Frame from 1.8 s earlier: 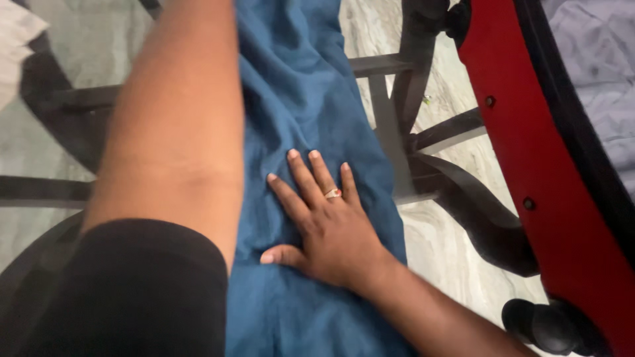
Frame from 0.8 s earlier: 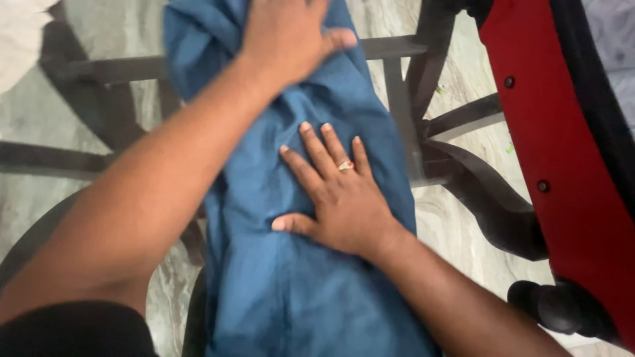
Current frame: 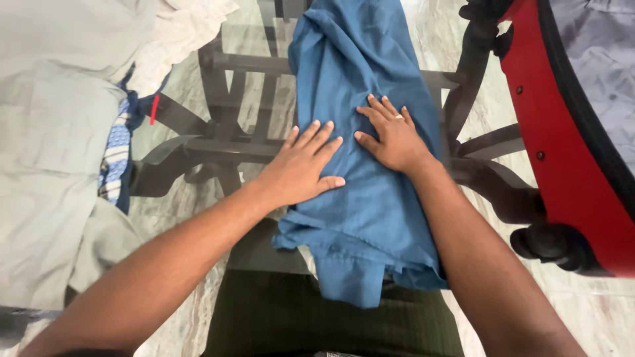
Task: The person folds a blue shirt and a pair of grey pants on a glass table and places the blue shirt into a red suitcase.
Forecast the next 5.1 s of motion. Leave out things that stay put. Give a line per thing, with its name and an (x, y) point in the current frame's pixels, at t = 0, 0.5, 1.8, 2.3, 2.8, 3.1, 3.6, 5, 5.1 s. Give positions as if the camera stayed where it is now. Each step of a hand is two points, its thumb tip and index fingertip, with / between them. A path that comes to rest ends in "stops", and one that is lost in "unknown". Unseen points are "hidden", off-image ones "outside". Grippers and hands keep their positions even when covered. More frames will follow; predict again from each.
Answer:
blue shirt: (362, 124) (367, 149) (376, 155) (375, 152) (381, 160) (380, 161) (385, 157) (380, 164) (378, 164)
left hand: (342, 183)/(339, 139) (331, 276)/(343, 214) (318, 262)/(337, 250) (323, 233)/(330, 224) (347, 269)/(373, 253) (347, 270)/(365, 265) (360, 224)/(357, 193) (330, 253)/(332, 207) (310, 265)/(320, 219)
right hand: (358, 137)/(361, 109) (370, 156)/(373, 136) (445, 282)/(437, 255) (451, 248)/(452, 243) (462, 264)/(461, 261) (469, 262)/(464, 263) (491, 225)/(486, 194) (447, 258)/(473, 194) (447, 250)/(473, 191)

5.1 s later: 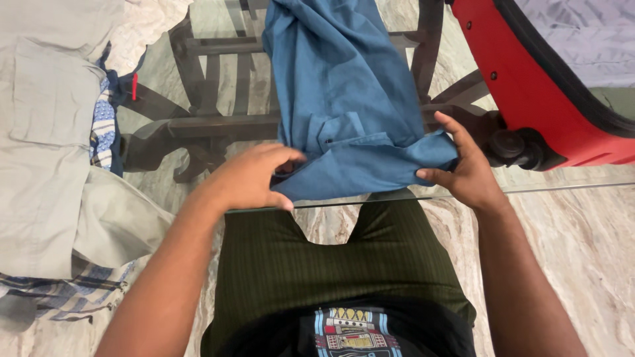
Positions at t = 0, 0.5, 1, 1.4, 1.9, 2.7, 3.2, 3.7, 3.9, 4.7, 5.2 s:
blue shirt: (347, 99) (350, 93) (349, 92) (351, 90) (348, 91) (350, 95) (347, 93) (342, 93) (337, 101) (337, 109) (334, 107)
left hand: (296, 198)/(300, 155) (284, 138)/(287, 122) (283, 132)/(274, 137) (292, 132)/(277, 131) (290, 139)/(275, 134) (342, 182)/(351, 137) (315, 173)/(341, 140) (290, 171)/(313, 155) (281, 183)/(302, 167) (281, 150)/(281, 127) (304, 190)/(302, 181)
right hand: (419, 176)/(435, 118) (449, 141)/(461, 113) (452, 141)/(463, 115) (435, 141)/(462, 110) (386, 185)/(405, 126) (394, 185)/(414, 133) (400, 184)/(411, 137) (422, 168)/(416, 156) (430, 175)/(425, 169) (444, 155)/(445, 122) (414, 181)/(428, 164)

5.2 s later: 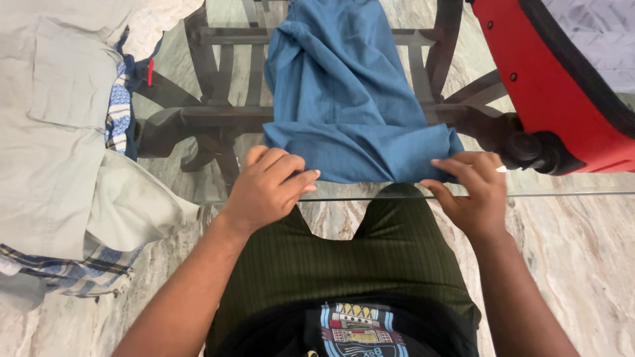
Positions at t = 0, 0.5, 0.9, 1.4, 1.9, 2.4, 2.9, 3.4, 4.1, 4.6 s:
blue shirt: (347, 104) (348, 102) (345, 104) (347, 99) (343, 95) (342, 86) (340, 81) (346, 96) stops
left hand: (315, 186)/(313, 177) (292, 179)/(287, 177) (316, 200)/(316, 186) (327, 186)/(332, 134) (322, 181)/(326, 135) (298, 161)/(314, 135) (285, 140)/(289, 128) (283, 132)/(281, 111) (334, 173)/(323, 117) (323, 171)/(321, 127)
right hand: (424, 182)/(440, 165) (444, 165)/(454, 178) (410, 211)/(429, 176) (383, 186)/(392, 131) (391, 184)/(399, 133) (410, 168)/(408, 135) (420, 155)/(421, 137) (429, 143)/(434, 130) (376, 170)/(392, 119) (362, 173)/(379, 114)

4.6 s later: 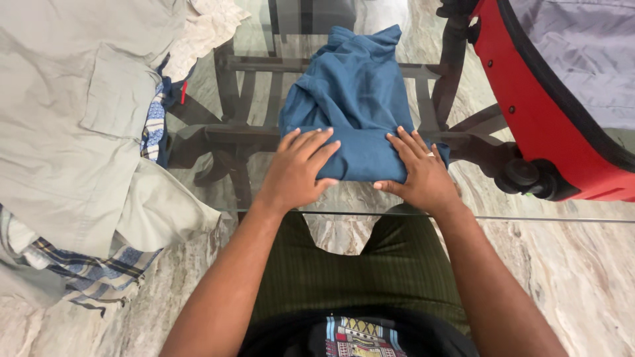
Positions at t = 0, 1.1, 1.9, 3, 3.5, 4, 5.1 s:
blue shirt: (355, 117) (357, 111) (354, 109) (367, 134) (374, 129) (374, 127) (372, 124)
left hand: (336, 186)/(335, 145) (328, 180)/(331, 132) (312, 170)/(320, 136) (305, 153)/(299, 131) (320, 159)/(308, 116) (329, 163)/(327, 131) (312, 154)/(319, 150)
right hand: (373, 190)/(390, 135) (405, 176)/(399, 137) (400, 178)/(409, 141) (436, 158)/(443, 141) (422, 170)/(446, 127) (413, 179)/(432, 150) (426, 179)/(423, 177)

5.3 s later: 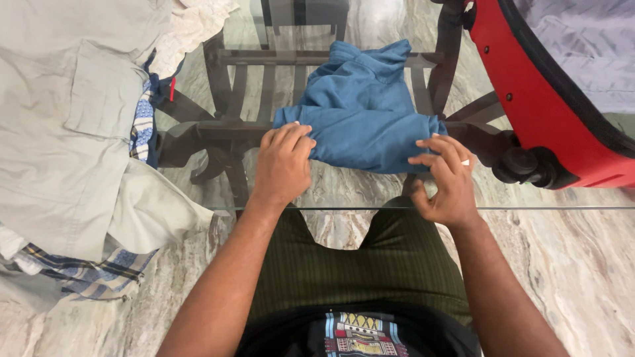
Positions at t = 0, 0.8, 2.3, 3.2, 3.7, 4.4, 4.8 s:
blue shirt: (362, 117) (355, 119) (366, 144) (374, 134) (379, 128) (377, 135) (379, 135)
left hand: (306, 151)/(313, 144) (307, 164)/(314, 150) (311, 127)/(309, 110) (351, 130)/(343, 118) (374, 86)/(372, 83) (357, 100)/(370, 85) (367, 85)/(370, 81)
right hand: (418, 185)/(415, 163) (407, 175)/(405, 142) (433, 154)/(442, 138) (424, 138)/(430, 126) (411, 61)/(429, 78) (413, 63)/(405, 62) (408, 71)/(414, 59)

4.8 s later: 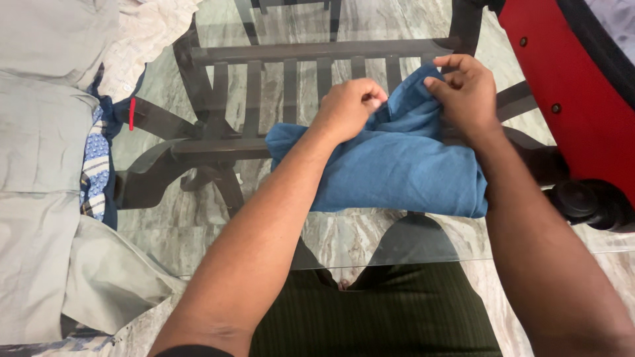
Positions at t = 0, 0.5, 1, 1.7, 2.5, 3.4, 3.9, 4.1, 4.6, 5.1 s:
blue shirt: (392, 161) (390, 161) (395, 159) (393, 168) (392, 168) (408, 188) (398, 164) stops
left hand: (378, 102)/(381, 96) (384, 111)/(374, 105) (383, 104)/(375, 106) (407, 120)/(404, 112) (394, 189)/(410, 148) (363, 223)/(367, 188) (361, 162)/(362, 152) (361, 158)/(363, 149) (368, 183)/(368, 144) (343, 205)/(365, 130)
right hand: (428, 82)/(436, 66) (421, 86)/(429, 67) (438, 77)/(443, 47) (424, 96)/(434, 76) (440, 229)/(448, 168) (488, 172)/(472, 174) (472, 177)/(493, 141) (466, 173)/(491, 141) (460, 161)/(481, 142) (414, 201)/(445, 146)

